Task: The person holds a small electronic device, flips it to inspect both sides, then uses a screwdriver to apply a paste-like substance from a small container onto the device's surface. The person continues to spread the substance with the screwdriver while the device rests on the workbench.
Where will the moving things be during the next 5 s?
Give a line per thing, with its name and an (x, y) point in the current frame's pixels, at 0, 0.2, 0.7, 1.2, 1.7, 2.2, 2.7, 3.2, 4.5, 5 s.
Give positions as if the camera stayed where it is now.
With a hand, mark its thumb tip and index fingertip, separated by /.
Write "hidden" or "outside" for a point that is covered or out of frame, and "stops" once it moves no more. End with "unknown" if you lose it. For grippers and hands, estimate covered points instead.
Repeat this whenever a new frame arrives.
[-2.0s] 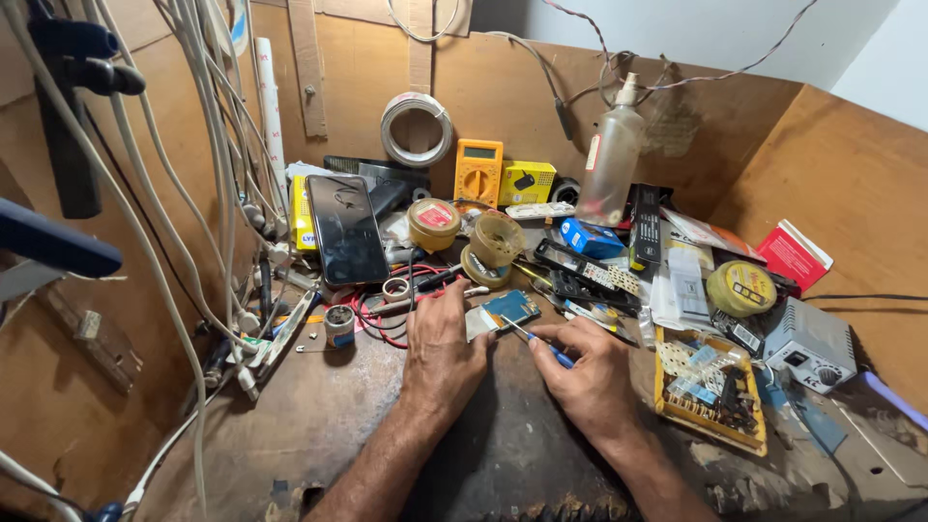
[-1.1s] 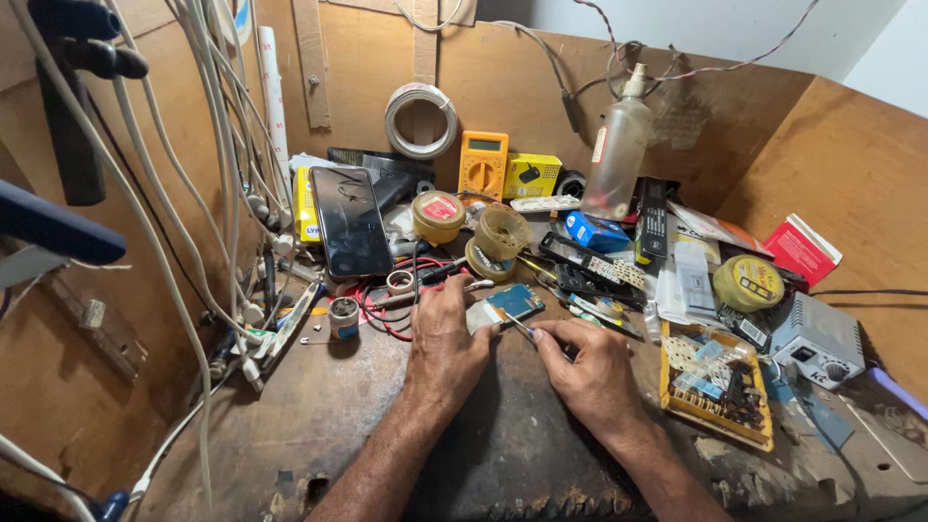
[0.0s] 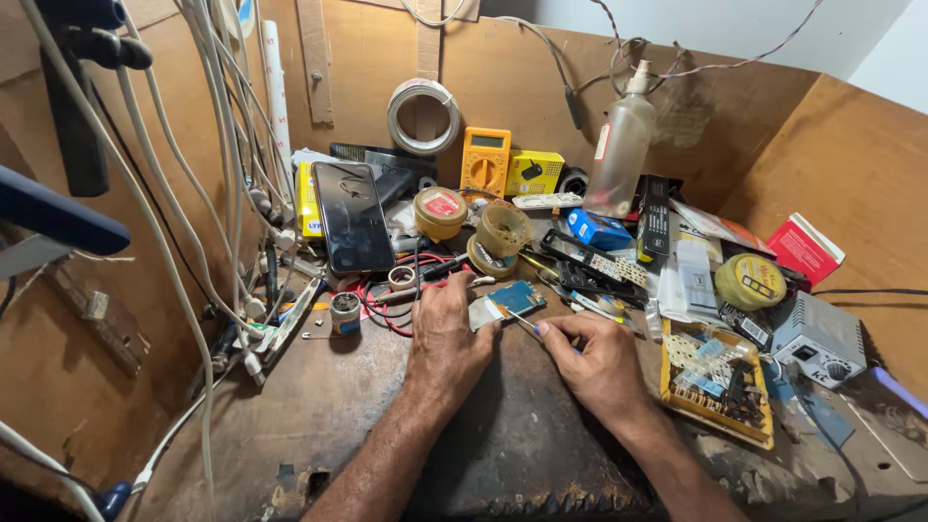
left hand: (493, 325)/(469, 276) (493, 324)/(469, 276) (493, 325)/(469, 276) (493, 322)/(474, 272) (505, 326)/(501, 278) (490, 319)/(481, 265) (492, 324)/(473, 276) stops
right hand: (545, 328)/(543, 322) (543, 331)/(543, 327) (542, 331)/(544, 320) (535, 346)/(532, 328) (535, 346)/(534, 328) (542, 340)/(544, 322) stops

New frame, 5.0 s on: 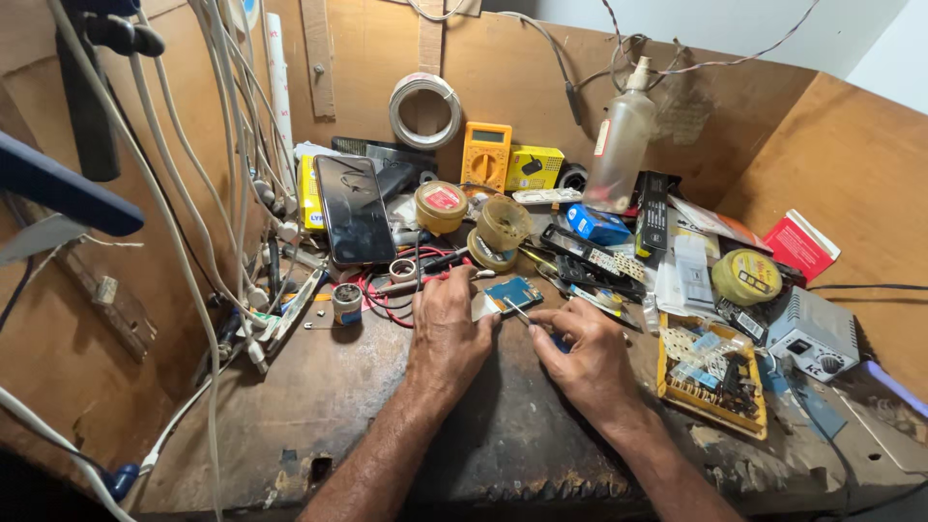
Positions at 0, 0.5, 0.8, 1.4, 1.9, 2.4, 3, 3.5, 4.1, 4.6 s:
blue-handled screwdriver: (547, 332) (539, 337) (544, 341) (552, 337) (540, 336) (553, 335) (611, 323) stops
left hand: (493, 317)/(474, 277) (492, 317)/(489, 266) (486, 319)/(504, 256) (484, 312)/(469, 250) (489, 317)/(463, 261) stops
right hand: (534, 330)/(531, 317) (525, 337)/(523, 320) (528, 339)/(525, 322) (534, 332)/(533, 317) (527, 333)/(523, 317) (539, 330)/(542, 315) (521, 333)/(513, 289) (520, 333)/(510, 300) (534, 314)/(528, 281) (524, 318)/(512, 288)

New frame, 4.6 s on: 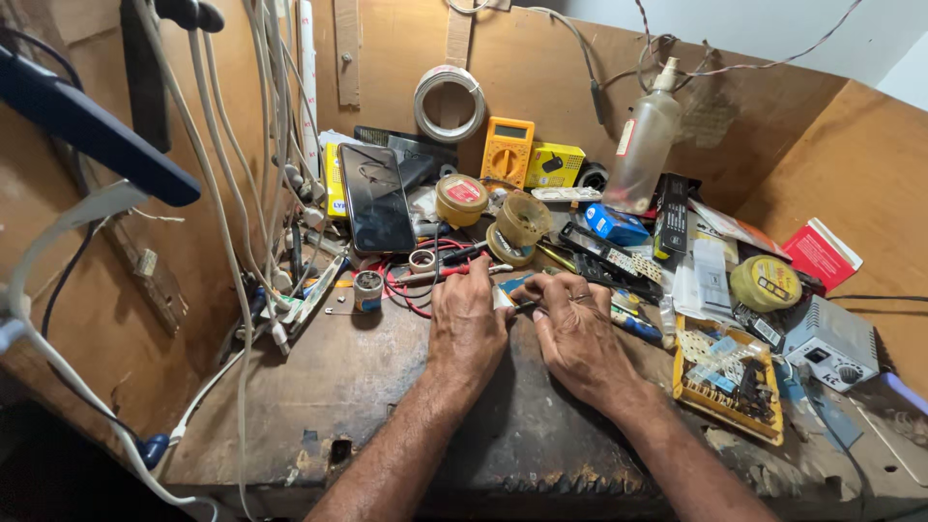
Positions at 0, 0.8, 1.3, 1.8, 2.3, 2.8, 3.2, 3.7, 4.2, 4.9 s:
left hand: (509, 310)/(485, 255) (508, 309)/(485, 260) (509, 310)/(487, 261) (509, 309)/(487, 260) (508, 309)/(486, 260) (510, 308)/(488, 261) (509, 307)/(487, 257) (486, 295)/(501, 271) (715, 362)/(736, 346) (751, 364)/(762, 365)
right hand: (537, 316)/(527, 285) (542, 320)/(532, 293) (555, 310)/(546, 287) (547, 315)/(538, 288) (548, 313)/(539, 286) (542, 317)/(534, 295) (549, 316)/(547, 293) (658, 333)/(659, 326) (904, 430)/outside (873, 436)/(899, 431)

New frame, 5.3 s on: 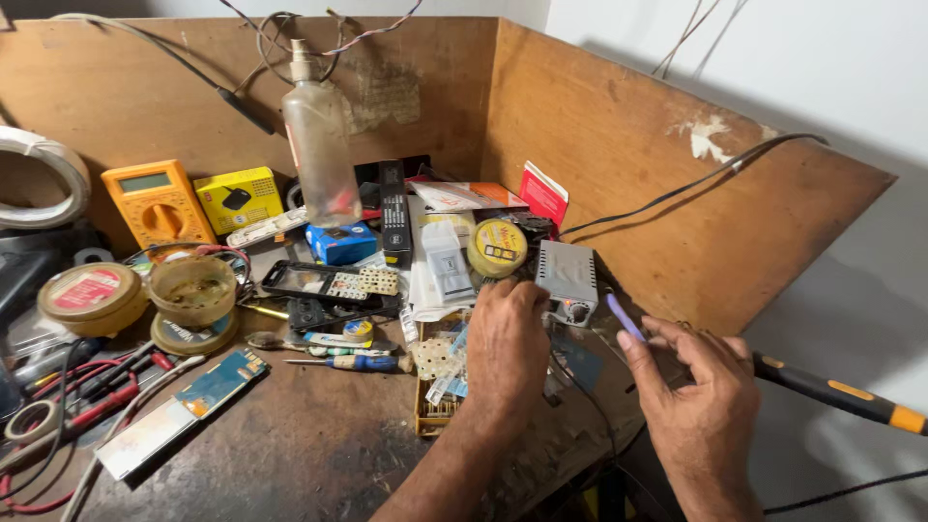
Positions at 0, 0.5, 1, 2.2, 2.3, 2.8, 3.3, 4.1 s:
left hand: (540, 311)/(544, 299) (575, 325)/(561, 321) (573, 331)/(570, 321) (573, 331)/(572, 305) (578, 336)/(580, 307) (576, 334)/(575, 314) (585, 322)/(585, 306) (452, 309)/(419, 284)
right hand: (633, 338)/(651, 324) (659, 327)/(667, 328) (640, 327)/(650, 328) (632, 326)/(639, 324) (632, 326)/(641, 323) (631, 328)/(638, 324) (633, 319)/(644, 311) (530, 373)/(514, 303)

